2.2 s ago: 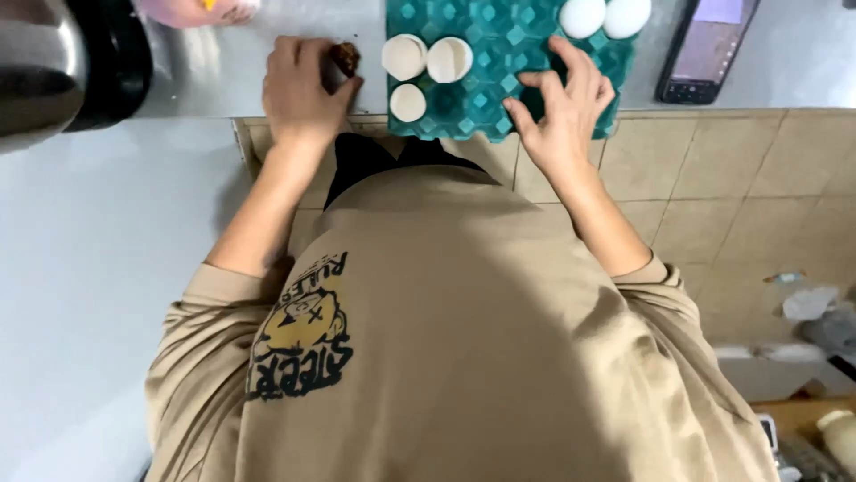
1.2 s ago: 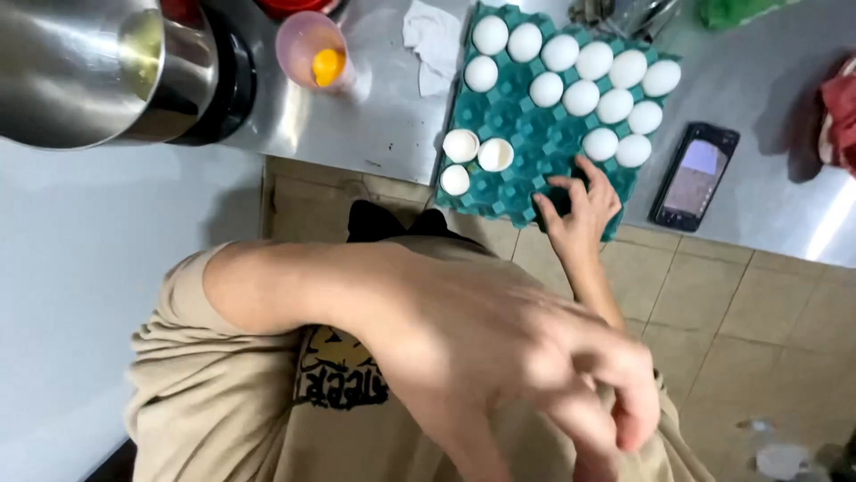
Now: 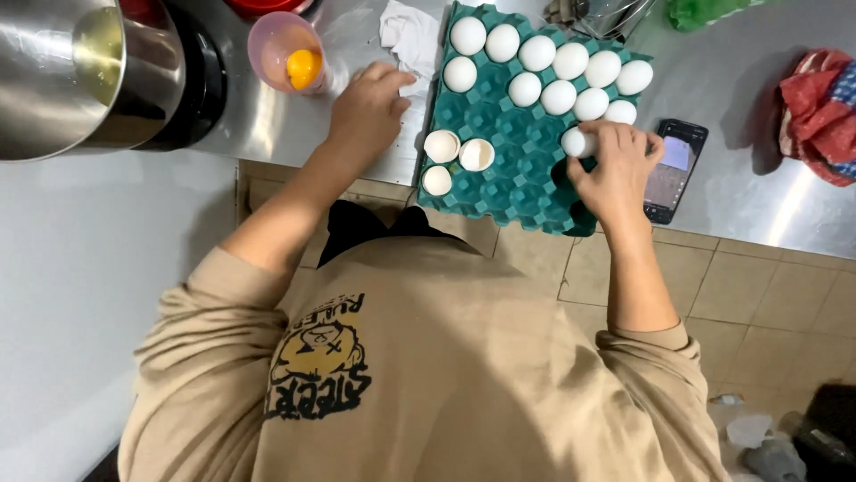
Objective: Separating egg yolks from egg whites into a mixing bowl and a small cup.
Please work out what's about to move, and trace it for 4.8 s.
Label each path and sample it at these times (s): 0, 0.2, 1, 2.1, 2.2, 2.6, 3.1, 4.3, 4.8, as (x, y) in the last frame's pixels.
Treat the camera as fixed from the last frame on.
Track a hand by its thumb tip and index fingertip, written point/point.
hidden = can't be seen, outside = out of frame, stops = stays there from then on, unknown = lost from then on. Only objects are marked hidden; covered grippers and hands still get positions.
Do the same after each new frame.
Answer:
crumpled white paper towel: (409, 37) (417, 19) (439, 35) (441, 159) (450, 161) (455, 129) (434, 180) stops
white egg: (578, 141) (600, 141) (565, 112) (576, 112) (570, 117) (549, 111) (382, 48) (369, 53) (373, 59)
left hand: (405, 106)/(412, 84) (423, 62)/(430, 38) (438, 111)/(474, 50) (427, 168)/(439, 152) (422, 156)/(442, 151) (419, 170)/(457, 146) (334, 198)/(334, 185) (135, 154)/(127, 149) (157, 164)/(148, 160)
right hand: (572, 163)/(584, 130) (589, 163)/(616, 132) (581, 128)/(569, 97) (608, 130)/(594, 96) (603, 138)/(589, 106) (578, 128)/(566, 94) (381, 87)/(372, 22) (351, 99)/(339, 55) (355, 104)/(343, 56)

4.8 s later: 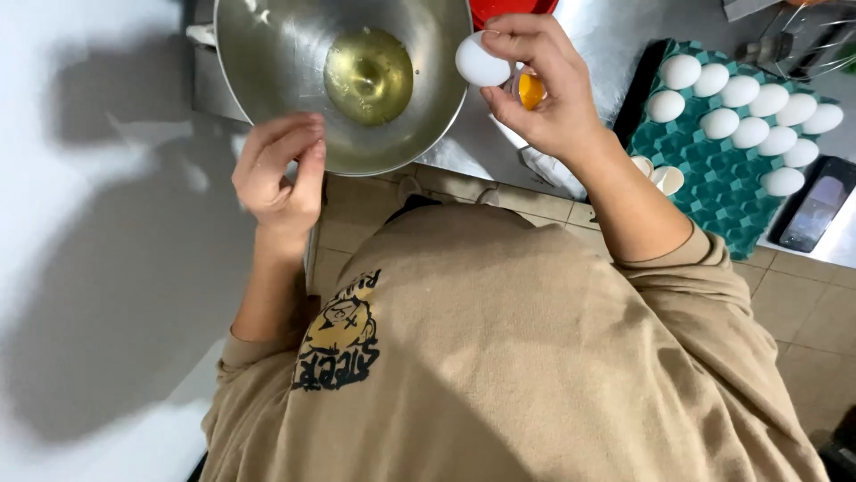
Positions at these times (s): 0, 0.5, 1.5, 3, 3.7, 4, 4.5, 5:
white egg: (483, 59) (483, 58) (484, 60) (485, 57) (393, 49) (371, 55) (364, 58) (360, 62)
left hand: (315, 136)/(312, 131) (329, 134)/(323, 131) (339, 134)/(334, 128) (338, 135)/(334, 132) (350, 87)/(326, 31) (374, 91)/(365, 19) (369, 77)/(355, 25) (364, 74)/(355, 34)
right hand: (486, 91)/(491, 44) (488, 92)/(493, 44) (487, 92)/(494, 45) (482, 84)/(495, 51) (408, 82)/(395, 25) (385, 55)/(375, 19) (377, 84)/(368, 34) (376, 79)/(374, 42)

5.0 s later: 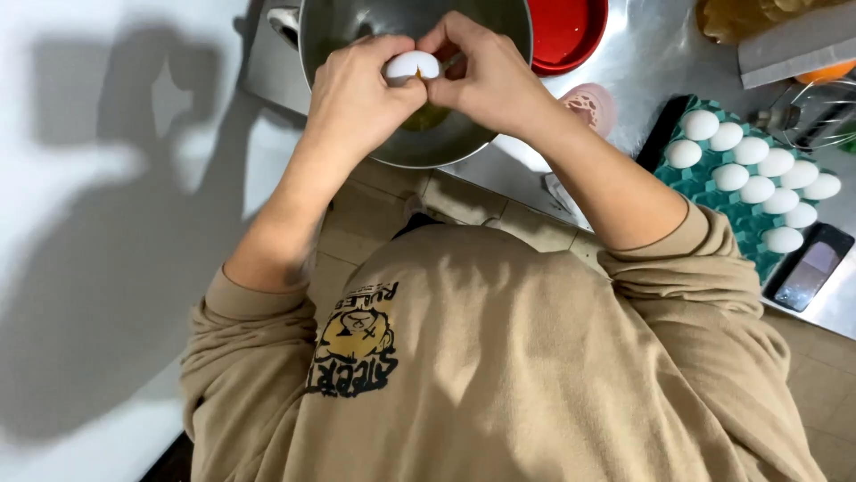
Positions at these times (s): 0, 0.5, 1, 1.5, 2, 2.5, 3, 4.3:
white egg: (412, 67) (412, 61) (420, 75) (430, 72) (440, 78) (440, 80) (438, 77) (446, 91)
white eggshell half: hidden hidden (385, 65) (364, 70) (391, 90) (401, 94) (396, 95) (393, 88)
left hand: (415, 79)/(411, 41) (407, 71)/(405, 30) (393, 80)/(388, 32) (371, 97)/(376, 38) (398, 120)/(395, 58) (405, 125)/(399, 80) (406, 122)/(388, 83) (395, 118)/(386, 75)
right hand: (425, 85)/(428, 51) (436, 79)/(429, 52) (443, 79)/(421, 46) (458, 76)/(434, 46) (467, 88)/(444, 50) (464, 92)/(446, 52) (446, 98)/(437, 52) (457, 122)/(439, 71)

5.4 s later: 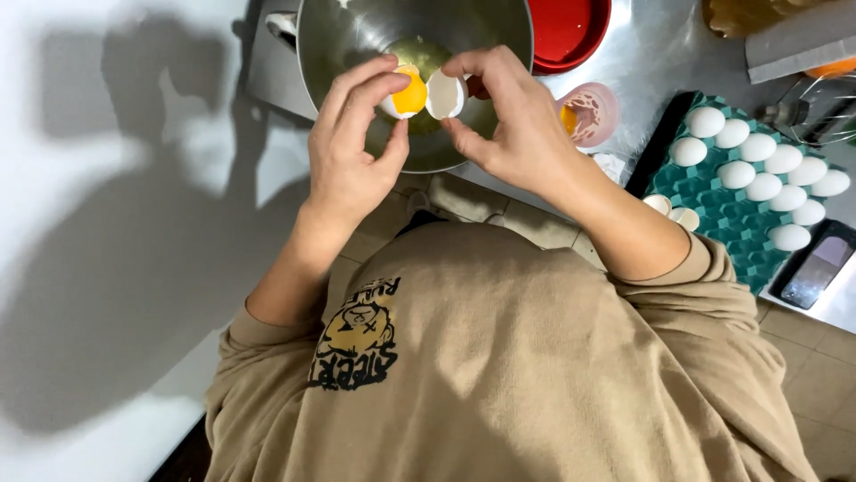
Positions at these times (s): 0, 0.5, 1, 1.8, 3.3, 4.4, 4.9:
white egg: (445, 94) (442, 91) (443, 94) (456, 86) (499, 47) (527, 56) (601, 104)
white eggshell half: (405, 92) (410, 92) (407, 94) (390, 85) (366, 56) hidden hidden
left hand: (404, 121)/(400, 78) (406, 118)/(415, 78) (407, 119)/(418, 80) (398, 113)/(420, 62) (373, 103)/(403, 71) (390, 111)/(425, 66) (351, 116)/(399, 88)
right hand: (447, 123)/(454, 67) (443, 124)/(454, 64) (444, 123)/(458, 64) (461, 117)/(475, 55) (495, 85)/(525, 32) (522, 90)/(557, 28) (591, 133)/(622, 96)

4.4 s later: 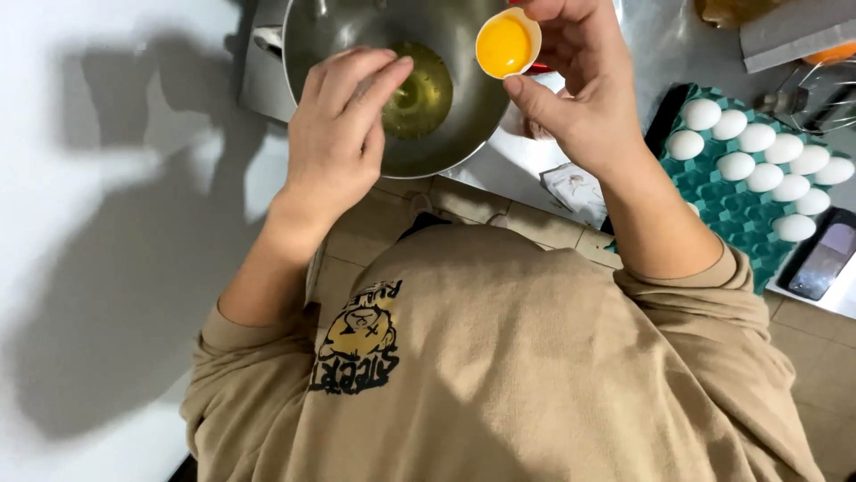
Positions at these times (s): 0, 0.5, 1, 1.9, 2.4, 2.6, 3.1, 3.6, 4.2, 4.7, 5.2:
white egg: (507, 44) (591, 89) (591, 93) (427, 24) (419, 30) (414, 35) (430, 26) (447, 18) (447, 19) (525, 22) (507, 50)
white eggshell half: hidden hidden hidden (394, 96) (400, 95) (405, 96) (391, 85) (358, 82) (372, 85) (380, 93) (426, 97)
left hand: (371, 108)/(403, 60) (333, 115)/(379, 84) (351, 110)/(394, 75) (397, 125)/(395, 69) (400, 121)/(409, 71) (397, 121)/(410, 79) (383, 111)/(399, 78) (371, 113)/(361, 60) (378, 119)/(367, 57) (381, 125)/(373, 63) (418, 132)/(418, 69)
right hand: (503, 80)/(536, 14) (580, 121)/(610, 81) (586, 123)/(588, 83) (414, 81)/outside (401, 82)/outside (398, 92)/outside (404, 105)/outside (414, 84)/outside (424, 80)/outside (495, 86)/outside unknown

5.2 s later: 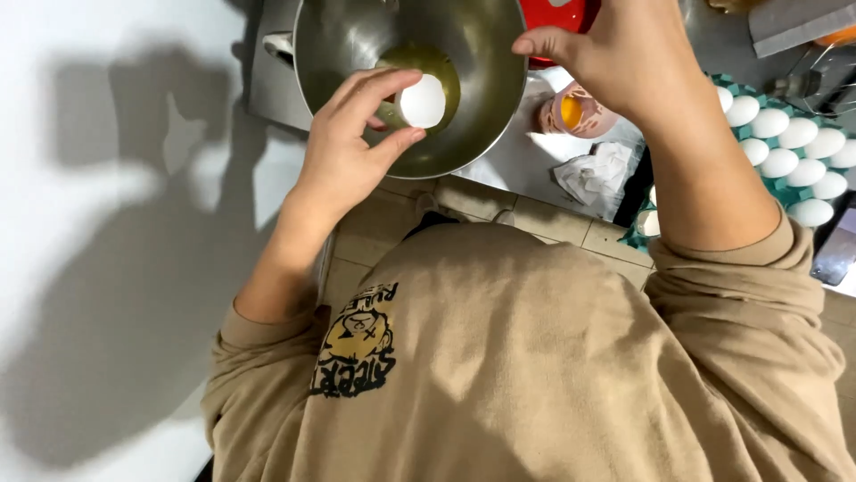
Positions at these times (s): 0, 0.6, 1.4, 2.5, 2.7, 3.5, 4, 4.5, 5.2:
white egg: (501, 49) (471, 91) (646, 207) (659, 208) (659, 208) hidden hidden hidden hidden
white eggshell half: (421, 100) (468, 109) (644, 210) (659, 209) (659, 209) hidden hidden hidden hidden
white egg: (811, 212) (811, 212) hidden (755, 174) (719, 164) (526, 47) (526, 58) (527, 66) (450, 72)
left hand: (420, 135)/(415, 74) (468, 138)/(444, 58) (602, 227)/(625, 181) (559, 197)/(587, 180) (550, 186)/(577, 174) (398, 165)/(404, 158) (398, 167)/(403, 158) (396, 169)/(403, 161) (442, 104)/(432, 44)

